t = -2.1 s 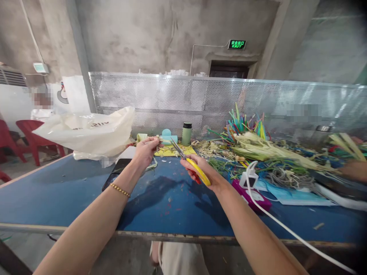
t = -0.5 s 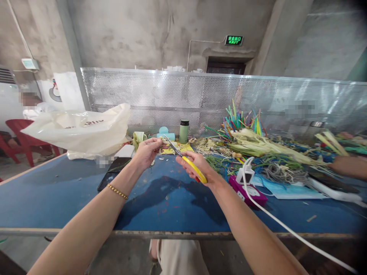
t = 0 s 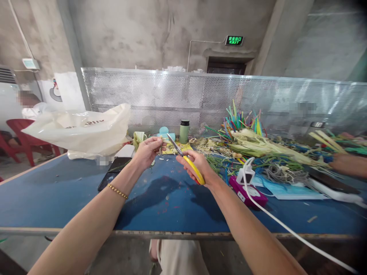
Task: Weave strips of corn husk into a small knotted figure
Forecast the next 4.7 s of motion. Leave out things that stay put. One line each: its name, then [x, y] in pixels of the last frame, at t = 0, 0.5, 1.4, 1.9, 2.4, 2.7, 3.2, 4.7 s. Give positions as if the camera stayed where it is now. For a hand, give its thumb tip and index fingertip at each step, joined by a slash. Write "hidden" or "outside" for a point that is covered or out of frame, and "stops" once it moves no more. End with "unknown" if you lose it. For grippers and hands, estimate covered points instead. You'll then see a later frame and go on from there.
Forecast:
scissors with yellow and red handles: [186, 160] [190, 156] [186, 163] [185, 163] [193, 171] [197, 171] stops
small woven corn husk figure: [163, 143] [165, 148] [167, 155] [167, 155] [165, 147] [168, 149] [182, 157] [184, 155]
left hand: [165, 141]/[163, 142] [166, 148]/[164, 148] [168, 158]/[167, 158] [168, 157]/[167, 157] [165, 148]/[166, 146] [167, 149]/[168, 146] [183, 160]/[185, 159] [181, 161]/[183, 160]
right hand: [176, 156]/[180, 156] [181, 155]/[183, 155] [177, 166]/[178, 163] [176, 167]/[178, 164] [190, 171]/[191, 166] [200, 173]/[196, 167] [182, 156]/[186, 162] [187, 152]/[192, 160]

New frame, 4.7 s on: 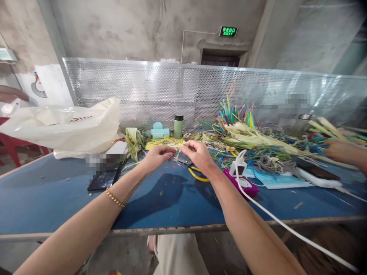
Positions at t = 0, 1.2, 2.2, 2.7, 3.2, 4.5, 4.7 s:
small woven corn husk figure: [178, 150] [175, 152] [173, 147] [173, 145] [172, 148] [164, 144] [162, 145]
left hand: [175, 156]/[177, 155] [179, 153]/[178, 157] [177, 151]/[176, 154] [178, 154]/[176, 153] [175, 151]/[173, 152] [167, 146]/[164, 148] [167, 146]/[165, 149]
right hand: [180, 147]/[185, 154] [177, 148]/[179, 151] [176, 148]/[177, 150] [176, 148]/[177, 148] [172, 154]/[175, 159] [177, 153]/[177, 155] [185, 147]/[185, 150]

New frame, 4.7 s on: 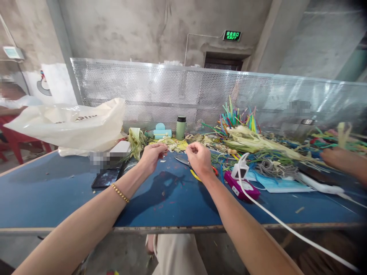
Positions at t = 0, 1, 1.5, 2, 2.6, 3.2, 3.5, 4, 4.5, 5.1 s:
small woven corn husk figure: [166, 146] [173, 150] [171, 150] [171, 150] [175, 151] [174, 151] [174, 151] [175, 151] [177, 153] [178, 154]
left hand: [170, 147]/[168, 150] [180, 154]/[172, 156] [179, 154]/[173, 157] [178, 155]/[175, 156] [179, 153]/[173, 155] [178, 154]/[174, 157] [179, 154]/[174, 157] [177, 156]/[172, 159] [181, 159]/[177, 161] [180, 155]/[180, 159]
right hand: [188, 148]/[188, 151] [180, 154]/[177, 157] [179, 154]/[176, 157] [181, 154]/[178, 155] [179, 153]/[179, 157] [179, 153]/[179, 160] [180, 154]/[178, 158] [180, 155]/[178, 159] [183, 151]/[181, 154] [182, 151]/[180, 153]

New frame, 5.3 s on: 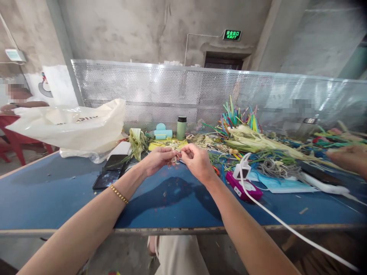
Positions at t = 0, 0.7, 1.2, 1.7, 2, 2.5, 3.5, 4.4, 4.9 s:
small woven corn husk figure: [177, 154] [167, 144] [172, 149] [174, 149] [174, 148] [173, 150] stops
left hand: [179, 153]/[180, 157] [174, 146]/[172, 150] [178, 151]/[180, 150] [177, 153]/[177, 149] [178, 154]/[178, 149] [178, 155]/[178, 153] [178, 157]/[174, 159] [176, 158]/[173, 160] [174, 160]/[172, 162]
right hand: [182, 153]/[181, 153] [195, 151]/[192, 147] [179, 155]/[177, 159] [181, 155]/[179, 157] [178, 153]/[178, 160] [179, 154]/[177, 160] [179, 156]/[177, 158] [179, 156]/[176, 157] [179, 158]/[178, 160]

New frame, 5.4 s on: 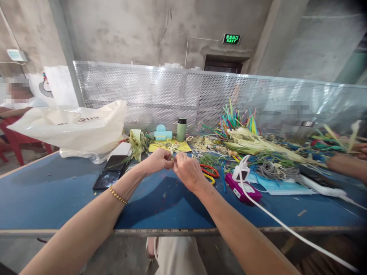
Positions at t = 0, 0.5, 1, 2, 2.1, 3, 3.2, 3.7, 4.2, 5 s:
small woven corn husk figure: [173, 155] [174, 154] [174, 156] [176, 156] [174, 154] [179, 151] [180, 155] [180, 151] [179, 151] [183, 150]
left hand: [172, 165]/[170, 166] [175, 162]/[173, 163] [177, 162]/[171, 164] [177, 153]/[177, 158] [175, 147]/[176, 160] [179, 150]/[180, 148] [183, 153]/[183, 153] [179, 164]/[181, 168] [183, 157]/[180, 160] [176, 165]/[175, 168]
right hand: [177, 162]/[176, 162] [179, 160]/[178, 161] [178, 159]/[178, 159] [178, 157]/[179, 160] [177, 158]/[178, 161] [185, 145]/[183, 157] [188, 142]/[181, 156] [181, 153]/[181, 152] stops

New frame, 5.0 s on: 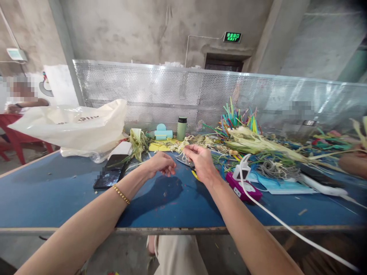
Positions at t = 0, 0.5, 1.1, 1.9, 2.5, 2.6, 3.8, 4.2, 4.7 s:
small woven corn husk figure: [183, 149] [176, 151] [178, 151] [174, 148] [176, 151] [176, 151] [173, 153] stops
left hand: [177, 164]/[176, 167] [180, 158]/[177, 160] [180, 156]/[177, 157] [178, 154]/[174, 155] [179, 153]/[173, 157] [179, 153]/[174, 157] [177, 158]/[172, 161] [177, 159]/[172, 162] [174, 161]/[171, 162]
right hand: [182, 150]/[184, 149] [179, 155]/[179, 152] [178, 157]/[180, 160] [181, 151]/[182, 158] [180, 157]/[180, 162] [179, 156]/[180, 162] [182, 158]/[180, 162] [180, 159]/[178, 160] [180, 162]/[179, 163]

